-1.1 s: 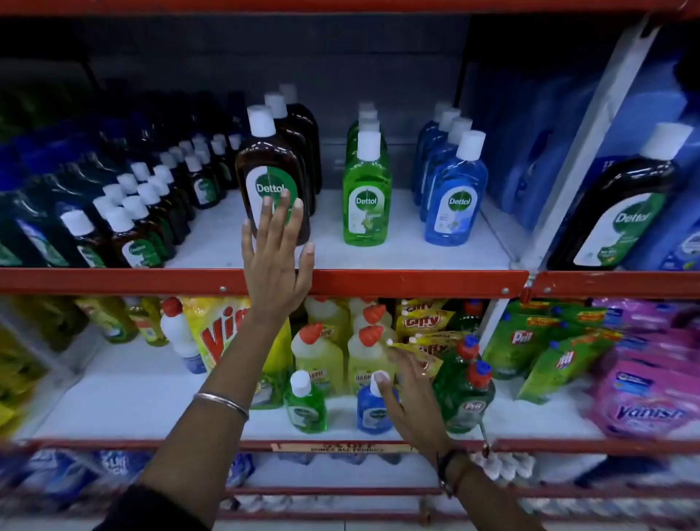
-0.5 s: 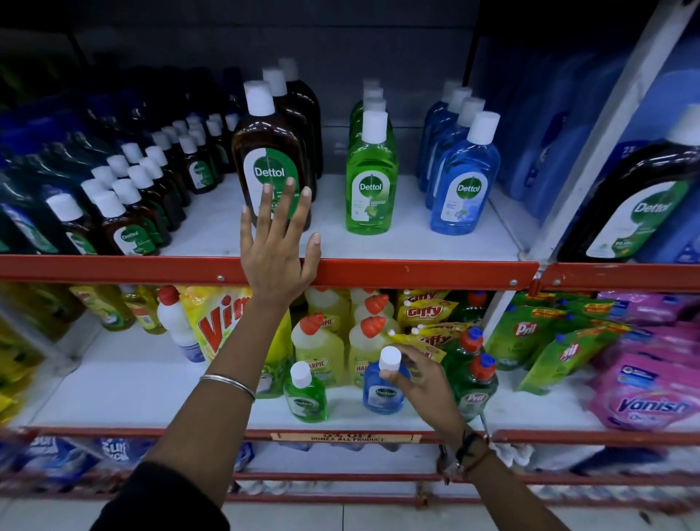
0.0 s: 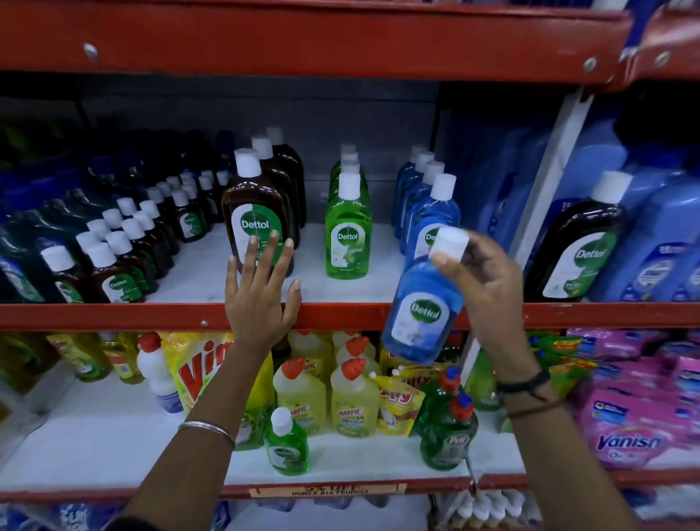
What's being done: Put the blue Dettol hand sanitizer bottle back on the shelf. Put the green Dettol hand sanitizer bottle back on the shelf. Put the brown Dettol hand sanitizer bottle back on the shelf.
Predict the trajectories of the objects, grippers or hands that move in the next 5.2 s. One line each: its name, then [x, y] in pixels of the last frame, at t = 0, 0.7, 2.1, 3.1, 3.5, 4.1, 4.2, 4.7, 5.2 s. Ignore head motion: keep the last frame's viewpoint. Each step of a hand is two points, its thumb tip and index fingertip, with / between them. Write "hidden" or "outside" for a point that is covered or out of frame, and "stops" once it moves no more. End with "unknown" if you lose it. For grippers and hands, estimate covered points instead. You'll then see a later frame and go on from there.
blue Dettol bottle: [424, 303] [442, 255] stops
green Dettol bottle: [285, 445] [285, 445] [308, 414] [354, 254] stops
large brown Dettol bottle: [580, 249] [580, 249] [580, 249] [580, 249] [580, 249] [578, 250] [578, 250] [607, 238] [370, 250]
left hand: [293, 276]/[283, 237] [292, 276]/[280, 236] [294, 279]/[286, 241] [293, 278]/[286, 240] [294, 278]/[287, 240] [295, 284]/[285, 247] [295, 284]/[286, 247] [297, 286]/[287, 246] [221, 275]/[207, 235]
right hand: [436, 256]/[441, 234] [442, 209]/[453, 194] [308, 392]/[309, 369] [354, 203]/[362, 189] [376, 211]/[388, 186] [593, 197]/[608, 178] [595, 201]/[605, 180] [623, 173]/[661, 149] [369, 153]/[403, 130]

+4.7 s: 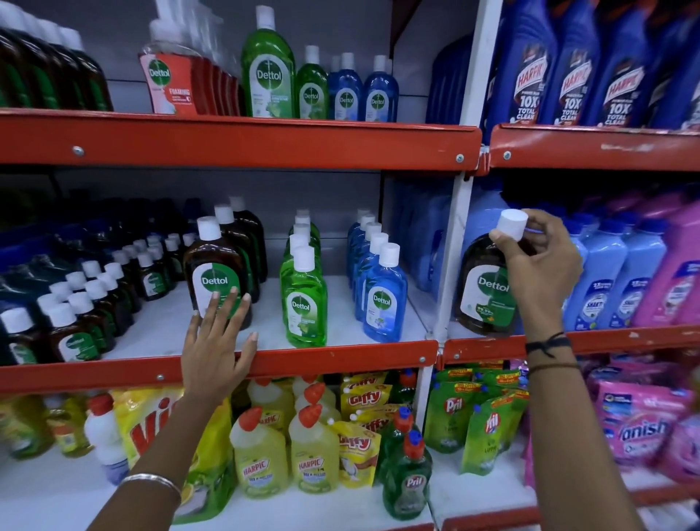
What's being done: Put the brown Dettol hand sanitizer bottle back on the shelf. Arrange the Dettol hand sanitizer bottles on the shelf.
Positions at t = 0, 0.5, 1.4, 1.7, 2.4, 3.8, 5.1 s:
large brown Dettol bottle: [493, 279] [305, 296] [204, 293] stops
left hand: [253, 334]/[245, 298] [180, 328]/[169, 291] [172, 330]/[162, 292] [147, 295]/[157, 271] [152, 303]/[161, 278] [310, 300]/[327, 281] [358, 287]/[376, 279]
right hand: [496, 231]/[519, 214] [300, 222]/[327, 205] [187, 243]/[209, 228] [229, 289]/[244, 278] [237, 304]/[246, 283] [397, 312]/[394, 286] [431, 290]/[403, 281]

